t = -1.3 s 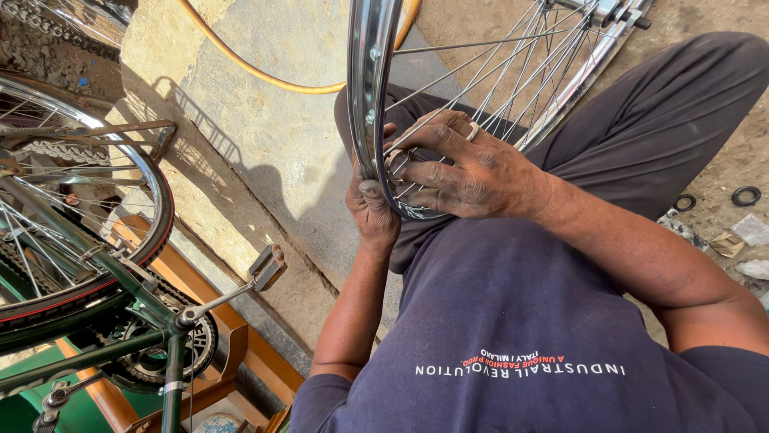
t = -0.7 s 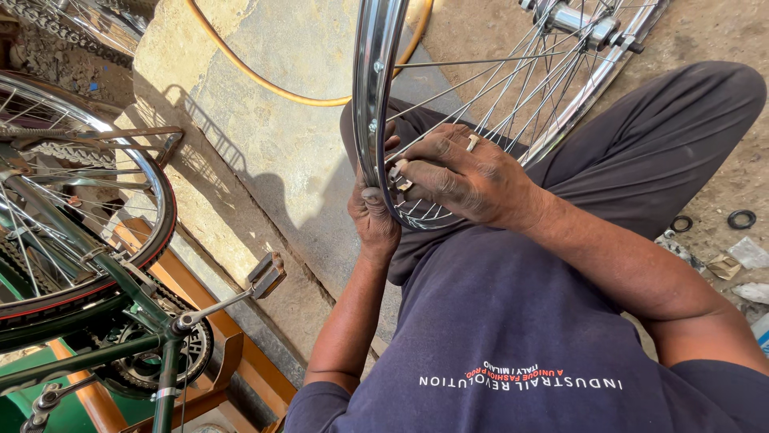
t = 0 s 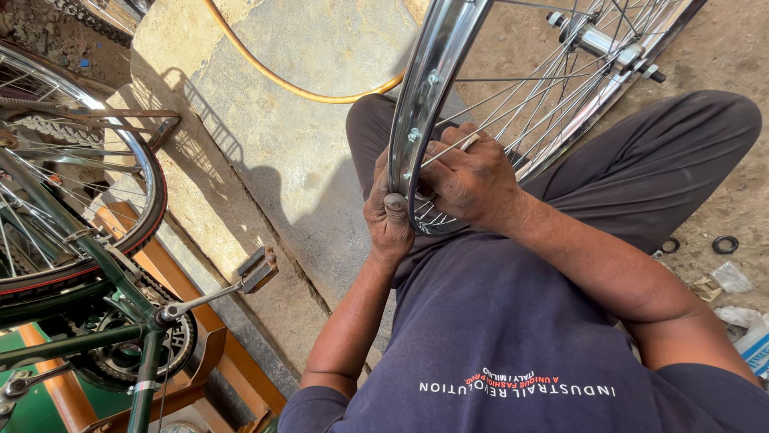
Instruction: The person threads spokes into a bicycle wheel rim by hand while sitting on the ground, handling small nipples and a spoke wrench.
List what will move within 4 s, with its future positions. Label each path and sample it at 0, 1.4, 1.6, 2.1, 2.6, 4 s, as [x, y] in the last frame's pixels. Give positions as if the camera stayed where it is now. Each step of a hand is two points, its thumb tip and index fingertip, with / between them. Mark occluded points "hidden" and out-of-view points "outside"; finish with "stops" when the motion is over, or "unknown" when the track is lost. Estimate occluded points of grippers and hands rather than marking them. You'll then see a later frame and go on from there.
chrome spoked bicycle wheel: [517, 90] [485, 109] [488, 109] [489, 111] stops
small round metal spoke wrench: hidden [414, 175] [416, 180] [434, 171] [430, 181] hidden
left hand: [398, 202]/[409, 161] [382, 170]/[398, 123] [384, 172]/[400, 120] [391, 176]/[403, 126] [402, 194]/[414, 153] [404, 194]/[411, 149]
right hand: [414, 179]/[407, 160] [418, 206]/[413, 174] [420, 178]/[409, 164] [416, 191]/[433, 174] [431, 180]/[415, 160] [420, 176]/[411, 146]

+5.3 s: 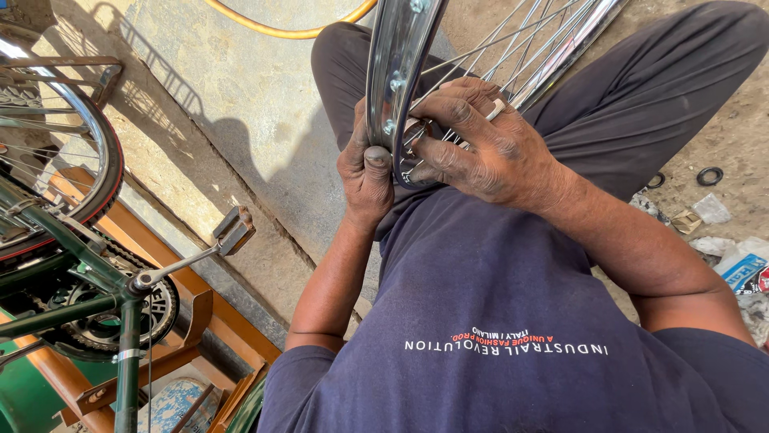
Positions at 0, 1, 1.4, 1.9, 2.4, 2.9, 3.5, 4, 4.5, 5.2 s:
chrome spoked bicycle wheel: [473, 60] [474, 63] [461, 61] [467, 64] [474, 57] [473, 63] [469, 72] [466, 78] [466, 77] [473, 69]
small round metal spoke wrench: [419, 135] [413, 147] [407, 124] [407, 136] [412, 136] [417, 136] [421, 162] [421, 160] [421, 161] hidden
left hand: [380, 157]/[388, 111] [381, 158]/[389, 110] [357, 121]/[368, 65] [370, 136]/[379, 84] [379, 157]/[387, 110] [379, 158]/[390, 110] [492, 288]/[470, 287] [455, 256]/[402, 274] [585, 302]/[467, 246] [381, 142]/[340, 62]
right hand: [418, 169]/[413, 146] [418, 172]/[403, 117] [414, 128]/[411, 123] [416, 157]/[412, 148] [413, 132]/[402, 110] [421, 160]/[409, 149] [415, 174]/[413, 151] [413, 176]/[415, 146] [414, 177]/[415, 146] [419, 164]/[419, 125]

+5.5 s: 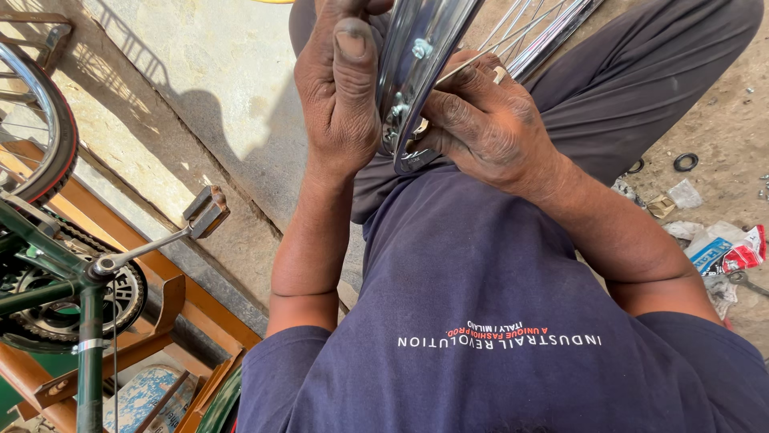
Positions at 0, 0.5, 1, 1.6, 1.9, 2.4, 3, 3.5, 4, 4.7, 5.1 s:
chrome spoked bicycle wheel: [469, 48] [485, 43] [482, 45] [491, 44] [494, 43] [482, 43] [459, 45] [468, 44] [464, 44] [476, 45] [476, 45]
small round metal spoke wrench: hidden hidden [408, 132] [413, 127] [416, 125] [420, 121] [410, 126] [402, 130] [396, 128] [401, 126] [404, 125]
left hand: [358, 58]/outside [414, 100]/[419, 12] [385, 104]/[394, 24] [407, 110]/[421, 34] [414, 112]/[426, 34] [399, 104]/[411, 28] [345, 100]/[356, 35] [370, 104]/[381, 41] [364, 103]/[374, 45] [372, 109]/[388, 55] [372, 106]/[391, 58]
right hand: [404, 136]/[401, 93] [399, 104]/[399, 97] [386, 130]/[404, 109] [408, 124]/[407, 126] [428, 165]/[419, 110] [410, 150]/[416, 123] [397, 137]/[371, 107] [413, 148]/[389, 105] [408, 137]/[399, 119] [387, 112]/[381, 96] [395, 124]/[398, 110]

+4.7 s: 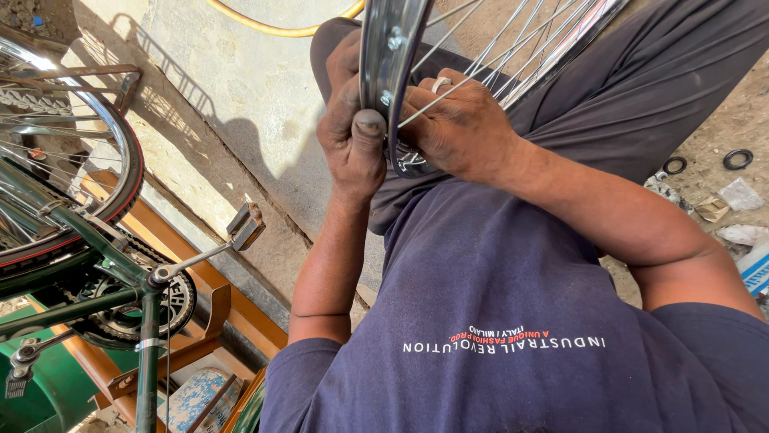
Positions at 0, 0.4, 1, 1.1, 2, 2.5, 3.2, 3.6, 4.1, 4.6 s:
small round metal spoke wrench: [404, 136] [406, 135] [404, 132] [404, 132] [406, 132] [410, 135] [415, 139] [415, 141] [456, 113] [418, 136]
left hand: [372, 122]/[388, 71] [372, 119]/[391, 74] [371, 125]/[388, 78] [367, 118]/[384, 69] [373, 115]/[391, 65] [377, 118]/[393, 71] [388, 121]/[409, 72] [384, 121]/[406, 76] [386, 125]/[402, 75] [386, 133]/[406, 91]
right hand: [395, 123]/[388, 110] [399, 134]/[398, 121] [404, 139]/[387, 120] [405, 152]/[399, 129] [395, 134]/[403, 130] [402, 133]/[392, 110] [422, 165]/[401, 113] [411, 153]/[403, 114] [455, 122]/[466, 122] [411, 154]/[407, 121]

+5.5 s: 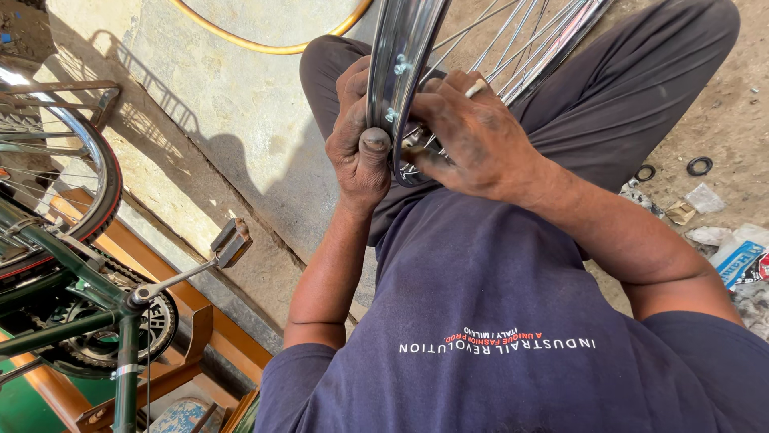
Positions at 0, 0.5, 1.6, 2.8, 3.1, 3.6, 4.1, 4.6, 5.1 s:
small round metal spoke wrench: [415, 136] [416, 135] [404, 125] [406, 146] [398, 134] [405, 147] [413, 125] hidden hidden
left hand: [380, 138]/[400, 95] [384, 138]/[405, 98] [367, 136]/[394, 102] [372, 139]/[396, 109] [368, 141]/[394, 102] [377, 102]/[389, 38] [359, 110]/[368, 48] [361, 144]/[373, 103] [375, 148]/[387, 105]
right hand: [408, 153]/[405, 104] [408, 155]/[404, 108] [415, 180]/[407, 136] [402, 137]/[390, 104] [405, 179]/[400, 129] [398, 152]/[391, 115] [394, 154]/[408, 123] [387, 129]/[369, 104] [378, 127]/[377, 107]

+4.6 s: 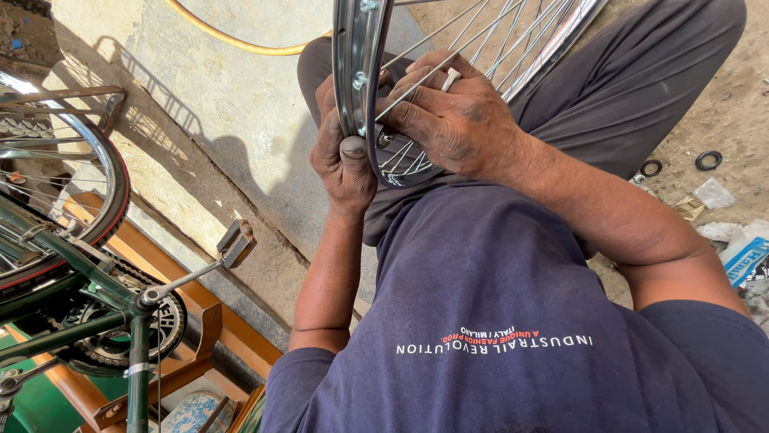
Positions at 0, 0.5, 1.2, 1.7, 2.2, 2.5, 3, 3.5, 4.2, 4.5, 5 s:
chrome spoked bicycle wheel: [447, 55] [459, 61] [447, 59] [453, 56] [458, 57] [455, 59] [447, 58] [455, 58] [463, 61] stops
small round metal spoke wrench: hidden hidden [388, 131] [392, 137] [399, 140] [393, 139] [384, 138] [395, 141] [412, 145] hidden hidden
left hand: [356, 146]/[368, 104] [370, 149]/[382, 106] [356, 148]/[371, 102] [362, 145]/[377, 97] [366, 147]/[386, 109] [360, 144]/[382, 98] [349, 121]/[351, 65] [360, 126]/[372, 66] [365, 137]/[378, 81] [378, 164]/[399, 117] [354, 181]/[342, 102]
right hand: [383, 129]/[363, 105] [374, 128]/[372, 109] [394, 161]/[384, 135] [390, 169]/[387, 127] [391, 156]/[384, 110] [397, 139]/[379, 128] [387, 168]/[384, 121] [388, 142]/[375, 123] [401, 169]/[415, 150] [402, 155]/[391, 140] [406, 142]/[396, 129]

